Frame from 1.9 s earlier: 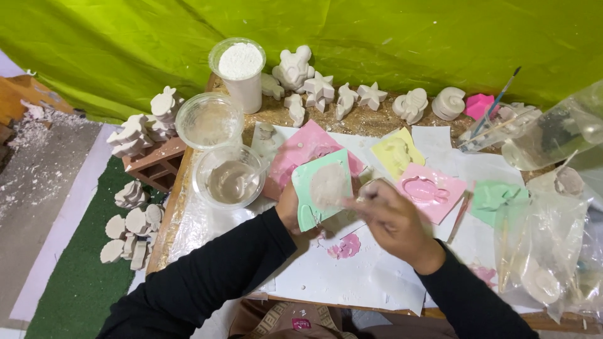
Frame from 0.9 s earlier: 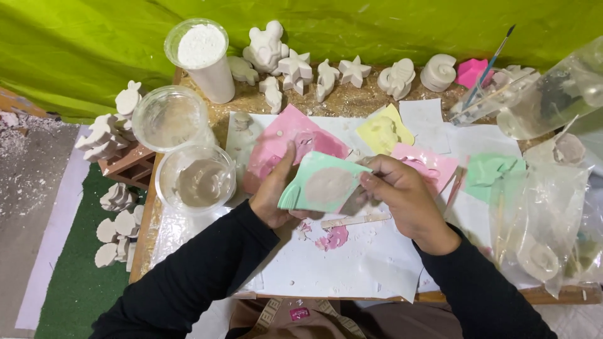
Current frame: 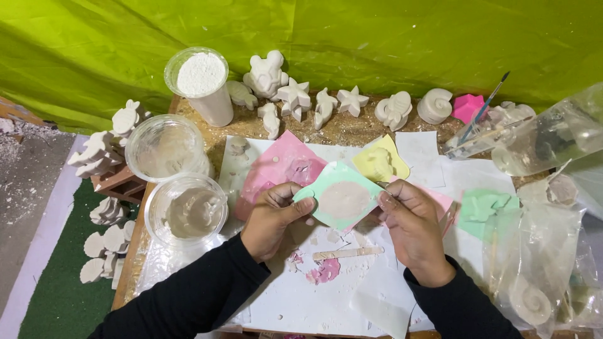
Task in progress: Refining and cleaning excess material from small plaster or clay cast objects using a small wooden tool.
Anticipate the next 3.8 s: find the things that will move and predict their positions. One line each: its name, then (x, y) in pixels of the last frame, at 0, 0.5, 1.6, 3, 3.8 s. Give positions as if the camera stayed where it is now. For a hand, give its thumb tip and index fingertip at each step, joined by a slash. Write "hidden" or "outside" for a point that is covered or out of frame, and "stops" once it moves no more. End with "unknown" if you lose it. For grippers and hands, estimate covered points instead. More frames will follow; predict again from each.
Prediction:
mint green silicone shell mold: (337, 193) (339, 197) (320, 179) (315, 196) (307, 208)
left hand: (316, 200)/(312, 204) (317, 201)/(314, 206) (299, 187)/(301, 195) (296, 184)/(303, 192) (297, 211)/(302, 196)
right hand: (385, 193)/(385, 206) (386, 192)/(381, 197) (365, 197)/(359, 185) (355, 213)/(360, 178) (339, 235)/(348, 205)

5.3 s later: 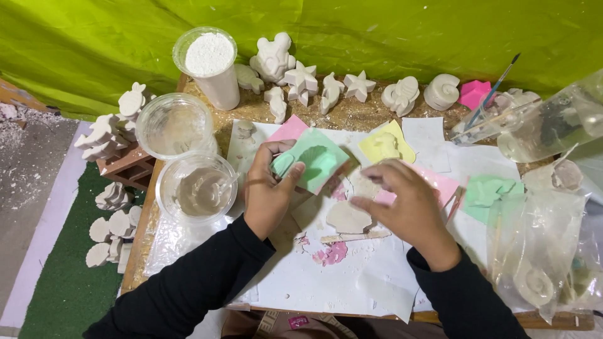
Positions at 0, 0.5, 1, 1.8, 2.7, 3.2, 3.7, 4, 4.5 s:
plaster scallop shell cast: (350, 218) (349, 205) (359, 196) (344, 221) (341, 212) (349, 197) (334, 204) (344, 180) (361, 75)
left hand: (298, 159)/(288, 148) (320, 181)/(304, 155) (331, 199)/(322, 161) (327, 197)/(313, 171) (341, 218)/(323, 180) (331, 200)/(330, 169) (334, 210)/(324, 172) (329, 195)/(314, 157) (339, 204)/(330, 179)
right hand: (352, 202)/(362, 175) (357, 223)/(355, 181) (381, 186)/(348, 167) (363, 215)/(334, 193) (361, 216)/(340, 180) (352, 226)/(363, 183) (342, 234)/(325, 184) (346, 192)/(332, 167) (354, 90)/(363, 58)

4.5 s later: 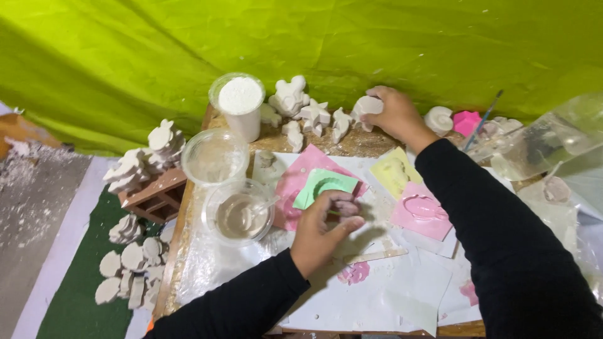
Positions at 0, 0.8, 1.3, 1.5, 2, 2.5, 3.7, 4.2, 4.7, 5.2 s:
clear plastic cup with plaster residue: (238, 213) (232, 215) (282, 165) (285, 137) (270, 137) (268, 140) (282, 152) (280, 136) (281, 148) (283, 150)
left hand: (365, 220)/(353, 199) (362, 235)/(354, 228) (362, 242)/(355, 238) (362, 240)/(354, 239) (362, 244)/(355, 240) (363, 245)/(360, 236) (306, 207)/(304, 197) (280, 171)/(282, 162) (292, 177)/(291, 150) (327, 227)/(330, 230)
right hand: (363, 121)/(369, 94) (250, 228)/(261, 241) (298, 179)/(312, 188) (294, 146)/(308, 160) (273, 141)/(284, 150) (274, 153)/(282, 152) (471, 137)/(455, 134) (418, 140)/(416, 132) (336, 114)/(338, 106) (292, 136)/(285, 128)

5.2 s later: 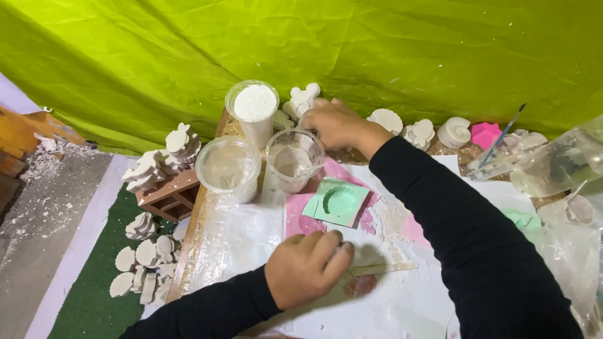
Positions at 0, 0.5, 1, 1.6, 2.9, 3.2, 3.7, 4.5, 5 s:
flat wooden craft stick: (383, 268) (383, 268) (383, 268) hidden (395, 222) (380, 226) (375, 229) (372, 238) (377, 233)
thick plaster star cast: (328, 122) (328, 122) (333, 126) (388, 254) (364, 238) (366, 244) (360, 232) (361, 229) (362, 239)
left hand: (337, 242)/(341, 244) (340, 243)/(344, 246) (346, 247)/(339, 245) (395, 267)/(399, 234) (360, 229)/(374, 227) (364, 228)/(376, 222) (360, 227)/(375, 213) (360, 228)/(372, 210) (362, 234)/(377, 219)
right hand: (305, 145)/(299, 136) (324, 124)/(322, 102) (334, 137)/(342, 118) (393, 274)/(404, 243) (411, 232)/(401, 219) (399, 236)/(384, 225) (394, 244)/(380, 227) (392, 253)/(380, 234) (394, 247)/(382, 233)

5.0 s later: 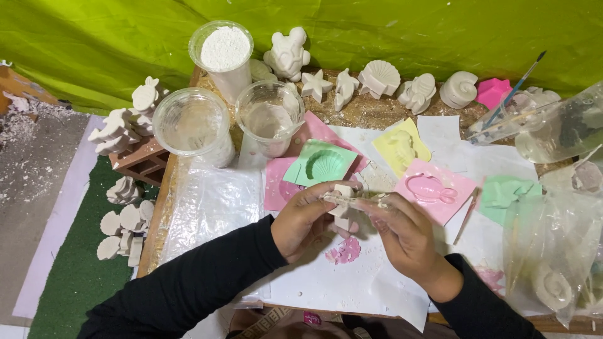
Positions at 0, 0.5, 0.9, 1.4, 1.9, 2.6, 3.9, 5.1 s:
flat wooden craft stick: (354, 202) (373, 186) (370, 190) (373, 193) (371, 192) (369, 216) (360, 203) (365, 217)
left hand: (340, 202)/(359, 185) (339, 194)/(355, 177) (346, 211)/(349, 171) (352, 220)/(342, 168) (353, 228)/(333, 162) (351, 224)/(336, 162) (351, 227)/(356, 182) (353, 229)/(357, 183)
right hand: (375, 216)/(361, 201) (389, 208)/(375, 189) (386, 213)/(379, 190) (391, 211)/(379, 192) (388, 212)/(379, 192) (390, 224)/(375, 212) (387, 222)/(371, 205) (374, 235)/(369, 211)

